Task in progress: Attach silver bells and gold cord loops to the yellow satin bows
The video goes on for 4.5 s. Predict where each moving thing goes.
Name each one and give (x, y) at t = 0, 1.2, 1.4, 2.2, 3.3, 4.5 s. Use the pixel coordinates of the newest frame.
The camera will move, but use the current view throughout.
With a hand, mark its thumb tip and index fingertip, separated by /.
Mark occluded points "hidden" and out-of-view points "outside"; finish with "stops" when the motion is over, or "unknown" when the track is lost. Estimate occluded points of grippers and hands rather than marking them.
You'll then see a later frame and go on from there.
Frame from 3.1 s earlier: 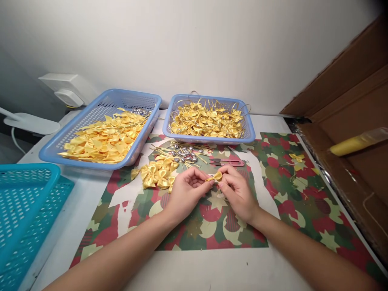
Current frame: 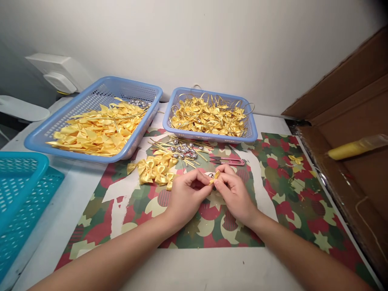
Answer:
left hand: (213, 184)/(209, 189) (209, 184)/(210, 188) (209, 181)/(207, 184) (217, 178)/(205, 181) (215, 181)/(205, 183) (208, 184)/(207, 186)
right hand: (215, 178)/(224, 193) (217, 182)/(220, 187) (220, 181)/(224, 191) (223, 174)/(223, 188) (223, 185)/(229, 196) (220, 186)/(223, 197)

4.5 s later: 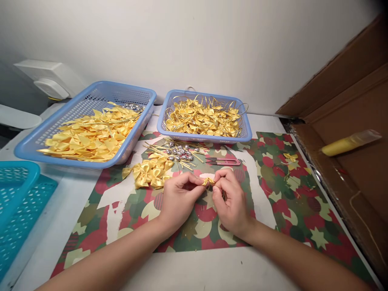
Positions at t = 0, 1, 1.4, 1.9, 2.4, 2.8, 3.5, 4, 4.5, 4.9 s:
yellow satin bow: (208, 183) (214, 186) (209, 180) (208, 180) (212, 184) (210, 189) (210, 196) (213, 195) (213, 184) (209, 187)
gold cord: hidden hidden hidden (285, 164) hidden hidden (249, 164) hidden hidden hidden
left hand: (204, 185)/(203, 188) (209, 190)/(208, 196) (208, 184)/(203, 188) (210, 182)/(208, 180) (211, 182)/(209, 176) (210, 185)/(208, 182) (216, 201)/(217, 190) (215, 196)/(218, 188) (209, 186)/(212, 177) (214, 196)/(213, 180)
right hand: (216, 187)/(219, 199) (209, 191)/(209, 180) (223, 170)/(220, 175) (349, 134)/(324, 138) (209, 188)/(220, 177) (208, 191)/(213, 187) (268, 138)/(267, 142) (265, 138)/(265, 143) (212, 187)/(232, 182) (209, 189)/(231, 180)

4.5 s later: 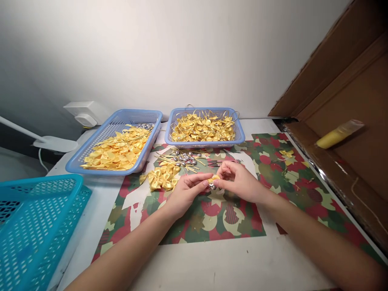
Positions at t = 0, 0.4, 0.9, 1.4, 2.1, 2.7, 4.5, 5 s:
yellow satin bow: (213, 180) (211, 183) (213, 183) (205, 194) (212, 194) (214, 195) hidden (212, 209)
gold cord: hidden hidden hidden (233, 175) (233, 169) (232, 169) (211, 170) (214, 169)
small silver bell: (212, 185) (216, 187) hidden hidden (209, 195) (210, 196) hidden hidden
left hand: (210, 182)/(213, 176) (215, 191)/(214, 178) (211, 180)/(215, 182) (216, 192)/(213, 182) (215, 192)/(212, 187) (211, 185)/(215, 181) (222, 237)/(225, 210) (212, 210)/(217, 206)
right hand: (212, 182)/(229, 177) (210, 183)/(229, 176) (209, 188)/(227, 179) (239, 145)/(244, 152) (240, 145)/(241, 146) (236, 145)/(238, 148) (203, 138)/(198, 143) (208, 135)/(204, 138)

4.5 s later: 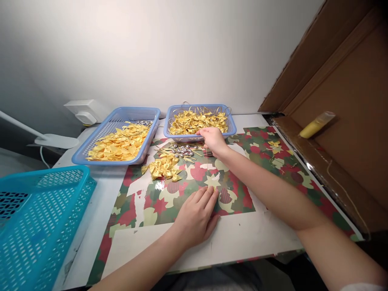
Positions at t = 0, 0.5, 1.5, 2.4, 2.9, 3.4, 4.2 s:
yellow satin bow: hidden (207, 191) (212, 200) (203, 190) (203, 190) (203, 190) (202, 185)
gold cord: (207, 159) (208, 157) (209, 160) (205, 168) (204, 167) (208, 163) (214, 145)
small silver bell: hidden hidden hidden (204, 194) (204, 194) (204, 194) (198, 187)
left hand: (217, 215)/(219, 193) (208, 190)/(211, 188) (204, 196)/(205, 192) unknown
right hand: (199, 131)/(194, 135) (202, 127)/(199, 129) (200, 130)/(199, 133) (194, 143)/(193, 147) (197, 141)/(195, 144) (200, 135)/(195, 136) (217, 115)/(218, 119)

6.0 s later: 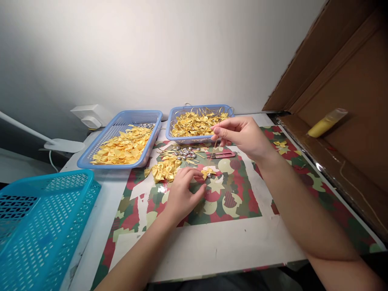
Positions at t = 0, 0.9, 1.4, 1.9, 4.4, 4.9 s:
yellow satin bow: (207, 172) (209, 173) (205, 176) (213, 191) (213, 185) (213, 185)
gold cord: (215, 146) (219, 141) (219, 143) (212, 159) (178, 136) (210, 175)
left hand: (203, 184)/(205, 180) (208, 175)/(209, 171) (201, 178)/(202, 182) (210, 211)/(214, 189) (176, 158)/(172, 157) (206, 178)/(206, 178)
right hand: (212, 130)/(211, 132) (217, 122)/(216, 124) (219, 119)/(219, 122) (206, 132)/(209, 134) unknown

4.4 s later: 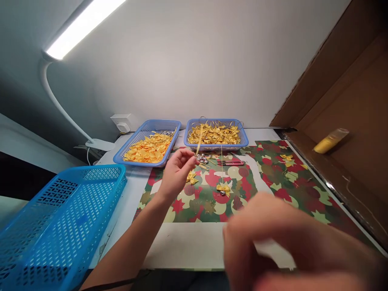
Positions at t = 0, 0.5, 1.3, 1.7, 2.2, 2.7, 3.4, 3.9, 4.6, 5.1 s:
gold cord: (199, 141) (222, 176) (222, 175) (223, 175) (221, 181) (223, 183) (225, 189) (225, 189) (223, 192) (223, 194)
left hand: (197, 158)/(193, 158) (220, 177)/(220, 177) (212, 179)/(210, 185) (221, 176)/(218, 181) (216, 176)/(214, 178) (223, 179)/(219, 179) (224, 185)/(225, 185) (225, 185)/(225, 187) (222, 185)/(223, 188) (223, 188)/(223, 190)

